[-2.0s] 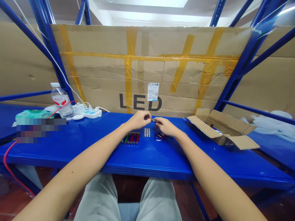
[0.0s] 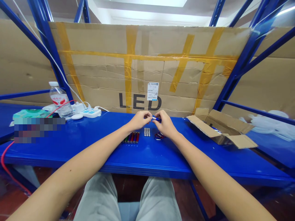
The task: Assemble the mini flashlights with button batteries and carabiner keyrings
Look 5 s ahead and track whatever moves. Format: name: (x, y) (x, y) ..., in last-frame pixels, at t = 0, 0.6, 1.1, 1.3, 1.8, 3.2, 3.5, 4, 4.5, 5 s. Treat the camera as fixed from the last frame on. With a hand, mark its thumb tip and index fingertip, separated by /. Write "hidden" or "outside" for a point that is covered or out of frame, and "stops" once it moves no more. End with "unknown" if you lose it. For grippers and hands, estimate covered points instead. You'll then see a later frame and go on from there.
blue mini flashlight: (156, 119) (155, 118) (155, 118) (155, 118) (155, 119) (155, 119) (155, 119) (157, 121) (153, 118) (148, 111)
left hand: (152, 118)/(152, 120) (152, 120)/(152, 120) (152, 120)/(153, 120) (152, 118)/(153, 118) (153, 119)/(154, 120) (153, 119)/(155, 121) (153, 119)/(155, 121) (156, 128)/(160, 115) (154, 124)/(155, 112) (152, 118)/(149, 104)
right hand: (154, 120)/(155, 119) (154, 120)/(154, 121) (154, 120)/(153, 120) (154, 119)/(153, 120) (155, 120)/(154, 120) (154, 121)/(154, 123) (155, 121)/(154, 124) (155, 117)/(156, 118) (156, 115)/(156, 119) (158, 142)/(157, 141)

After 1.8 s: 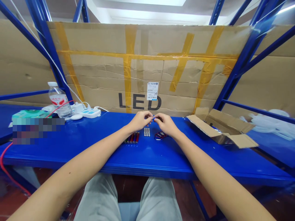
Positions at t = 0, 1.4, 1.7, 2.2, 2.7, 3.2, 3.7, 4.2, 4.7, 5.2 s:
blue mini flashlight: (154, 118) (155, 119) (155, 118) (157, 121) (153, 118) (147, 111) (147, 110) (146, 113) (148, 114) (149, 114)
carabiner keyring: hidden hidden hidden hidden hidden hidden (156, 137) (158, 118) stops
left hand: (153, 118)/(153, 120) (152, 119)/(154, 120) (153, 119)/(154, 120) (156, 128)/(160, 115) (154, 124)/(155, 112) (151, 118)/(148, 103) (152, 116)/(147, 103) (149, 113)/(146, 110) (154, 117)/(152, 115) (154, 116)/(152, 114)
right hand: (154, 120)/(153, 120) (154, 121)/(154, 122) (154, 121)/(154, 123) (154, 117)/(155, 118) (155, 115)/(156, 118) (158, 141)/(157, 141) (158, 143)/(158, 143) (153, 118)/(157, 119) (154, 118)/(154, 118) (156, 116)/(158, 116)

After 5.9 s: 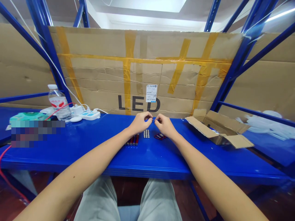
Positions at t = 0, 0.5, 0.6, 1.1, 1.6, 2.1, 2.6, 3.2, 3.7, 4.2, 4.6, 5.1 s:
blue mini flashlight: (150, 118) (152, 120) (152, 119) (150, 119) (152, 122) (154, 120) (155, 120) (159, 119) (160, 119) stops
left hand: (151, 119)/(153, 119) (153, 121)/(156, 120) (153, 120)/(155, 120) (149, 119)/(149, 116) (153, 117)/(152, 119) (137, 102)/(148, 109) (136, 102)/(148, 111) (136, 103)/(148, 111) stops
right hand: (156, 121)/(156, 122) (155, 121)/(155, 123) (156, 120)/(155, 122) (160, 117)/(160, 119) (152, 122)/(153, 125) (155, 121)/(157, 121) (157, 120)/(157, 121) (161, 118)/(160, 121) (163, 117)/(162, 122) (163, 116)/(163, 121) (164, 117)/(165, 122) (164, 117)/(167, 121)

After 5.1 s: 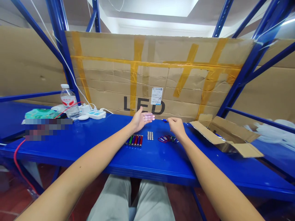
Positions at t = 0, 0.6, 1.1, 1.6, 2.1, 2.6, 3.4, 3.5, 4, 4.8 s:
blue mini flashlight: (165, 121) (165, 121) (165, 121) (165, 120) (165, 121) (164, 121) (155, 123) (154, 123) (150, 128) (150, 130)
left hand: (141, 106)/(153, 113) (141, 106)/(153, 113) (141, 106)/(152, 113) (140, 107)/(151, 113) (141, 107)/(152, 113) (141, 107)/(152, 114) (155, 124)/(156, 123) (153, 124)/(154, 123) (146, 127)/(148, 127) (146, 130)/(149, 129)
right hand: (168, 120)/(172, 124) (167, 120)/(170, 125) (167, 120)/(169, 125) (168, 120)/(169, 125) (167, 120)/(170, 125) (167, 120)/(169, 125) (157, 123)/(156, 128) (155, 124)/(154, 126) (155, 129)/(152, 129) (156, 130)/(152, 130)

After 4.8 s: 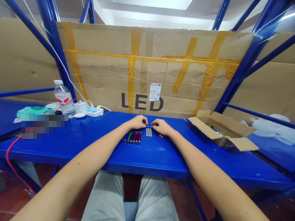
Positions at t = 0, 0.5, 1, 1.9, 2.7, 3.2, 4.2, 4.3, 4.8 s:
red mini flashlight: (140, 137) (140, 137) (140, 137) (140, 137) (139, 138) (144, 146) (162, 130) (162, 130) (162, 128)
left hand: (144, 126)/(147, 126) (144, 127)/(147, 126) (144, 127)/(148, 125) (145, 125)/(147, 125) (139, 130)/(140, 131) (143, 120)/(144, 121) (147, 130)/(147, 130) (146, 130)/(147, 131) (142, 127)/(144, 128)
right hand: (154, 126)/(150, 126) (153, 127)/(150, 126) (158, 128)/(154, 126) (157, 126)/(153, 125) (143, 136)/(138, 139) (143, 149)/(148, 146) (164, 132)/(160, 128) (163, 131)/(160, 127) (162, 127)/(162, 125)

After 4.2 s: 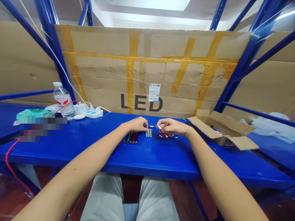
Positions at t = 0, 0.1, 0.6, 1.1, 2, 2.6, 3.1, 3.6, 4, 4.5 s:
red mini flashlight: (162, 130) (162, 130) (162, 128) (159, 126) (158, 122) stops
left hand: (147, 130)/(147, 131) (146, 130)/(147, 131) (141, 127)/(144, 128) (140, 129)/(140, 129) (155, 120)/(159, 119) (142, 127)/(146, 129) (140, 129)/(142, 130) (141, 129)/(141, 128) (156, 123)/(157, 123) (145, 121)/(148, 123)
right hand: (163, 132)/(159, 128) (163, 131)/(159, 127) (161, 127)/(161, 126) (159, 126)/(159, 125) (158, 124)/(156, 122) (159, 126)/(157, 125) stops

